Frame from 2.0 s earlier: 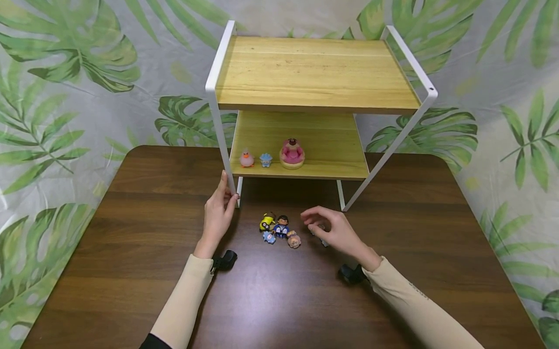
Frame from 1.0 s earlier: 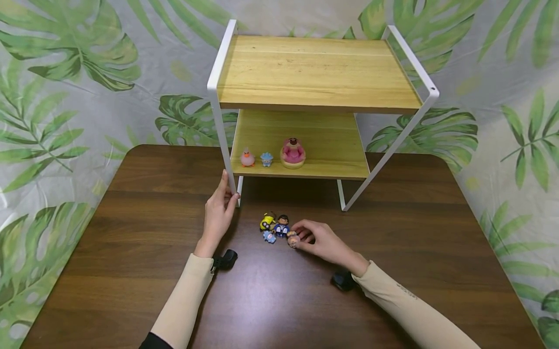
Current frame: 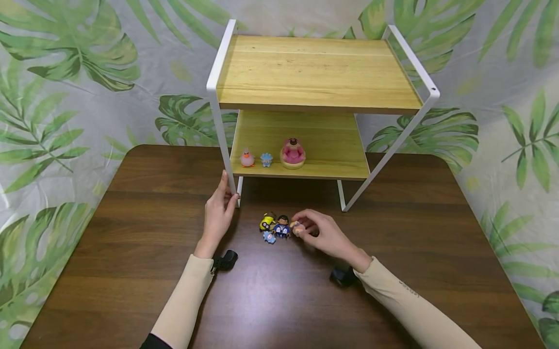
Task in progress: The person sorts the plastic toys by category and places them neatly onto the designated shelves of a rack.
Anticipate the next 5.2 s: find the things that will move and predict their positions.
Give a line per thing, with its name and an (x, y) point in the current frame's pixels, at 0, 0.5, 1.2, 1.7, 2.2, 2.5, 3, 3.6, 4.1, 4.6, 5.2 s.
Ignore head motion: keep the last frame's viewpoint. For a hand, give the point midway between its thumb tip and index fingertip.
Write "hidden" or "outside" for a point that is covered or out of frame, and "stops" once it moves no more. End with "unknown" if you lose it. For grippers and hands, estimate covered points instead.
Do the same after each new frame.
small tan-headed figurine: (298, 229) (303, 217) (310, 202) (315, 193) (317, 181) (320, 175) (323, 164) (322, 159) stops
right hand: (298, 226) (305, 214) (313, 201) (318, 190) (321, 178) (324, 171) (324, 160) (324, 155) (323, 155) (324, 154) (334, 157)

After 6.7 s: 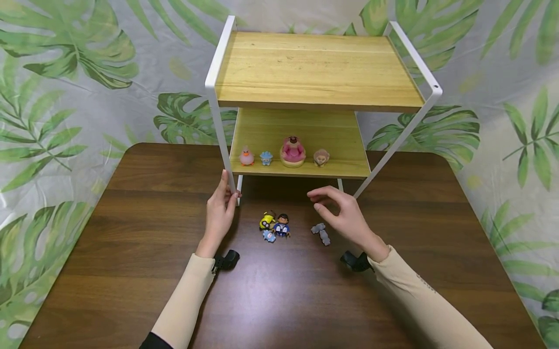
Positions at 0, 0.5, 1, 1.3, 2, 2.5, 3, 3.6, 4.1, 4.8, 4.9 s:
dark-haired figurine in blue: (282, 225) (282, 225) (282, 225) (282, 225) (282, 227) (283, 227) (290, 225) (301, 213) (310, 204) (327, 187) (329, 184)
right hand: (315, 200) (300, 213) (292, 223) (287, 228) (284, 227) (285, 226) (290, 221) (305, 211) (315, 203) (331, 188) (334, 185)

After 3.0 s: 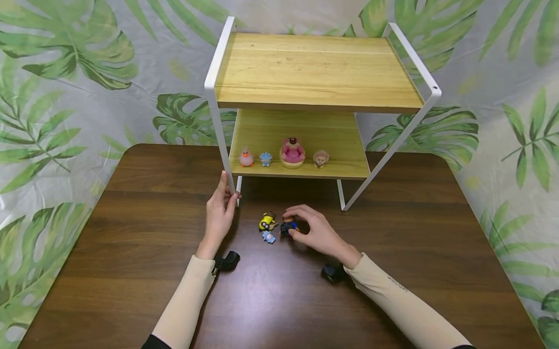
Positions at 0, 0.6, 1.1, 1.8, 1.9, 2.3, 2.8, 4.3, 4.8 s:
dark-haired figurine in blue: (289, 226) (300, 214) (309, 205) (326, 188) (329, 185) (336, 171) (339, 163) (339, 158) (340, 158)
right hand: (290, 222) (305, 212) (314, 204) (331, 189) (334, 185) (340, 173) (343, 163) (347, 155) (351, 153)

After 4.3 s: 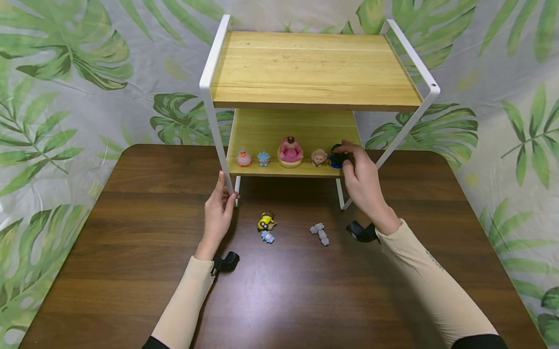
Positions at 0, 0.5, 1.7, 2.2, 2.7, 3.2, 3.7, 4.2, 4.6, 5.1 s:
right hand: (345, 154) (349, 152) (344, 160) (349, 168) (352, 182) (342, 197) (330, 212) (324, 228) stops

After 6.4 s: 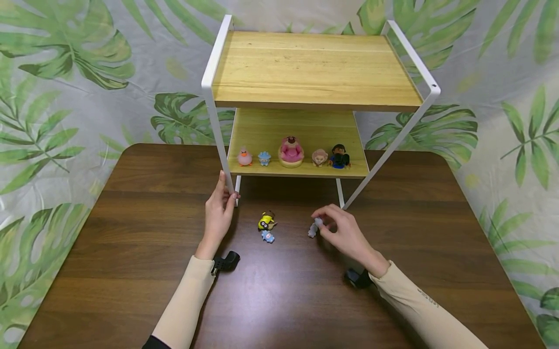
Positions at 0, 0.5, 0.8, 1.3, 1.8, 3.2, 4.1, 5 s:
gray bunny figurine: (319, 223) (316, 218) (316, 213) (314, 204) (313, 199) (309, 169) (299, 139) (285, 108)
right hand: (320, 221) (315, 216) (315, 211) (317, 204) (314, 200) (310, 169) (301, 141) (288, 108)

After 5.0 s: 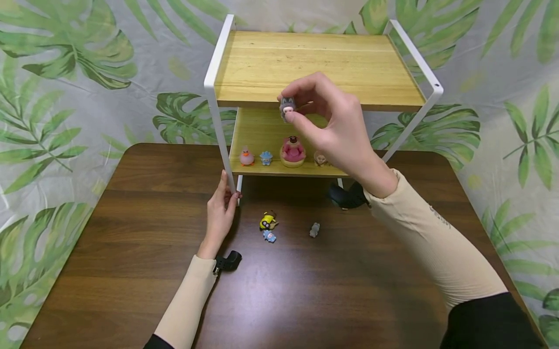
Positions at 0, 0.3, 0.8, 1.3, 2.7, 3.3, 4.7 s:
gray bunny figurine: (287, 108) (280, 98) (263, 83) (249, 75) (232, 76) stops
right hand: (290, 107) (281, 97) (263, 82) (249, 73) (234, 73) (238, 71) (292, 93)

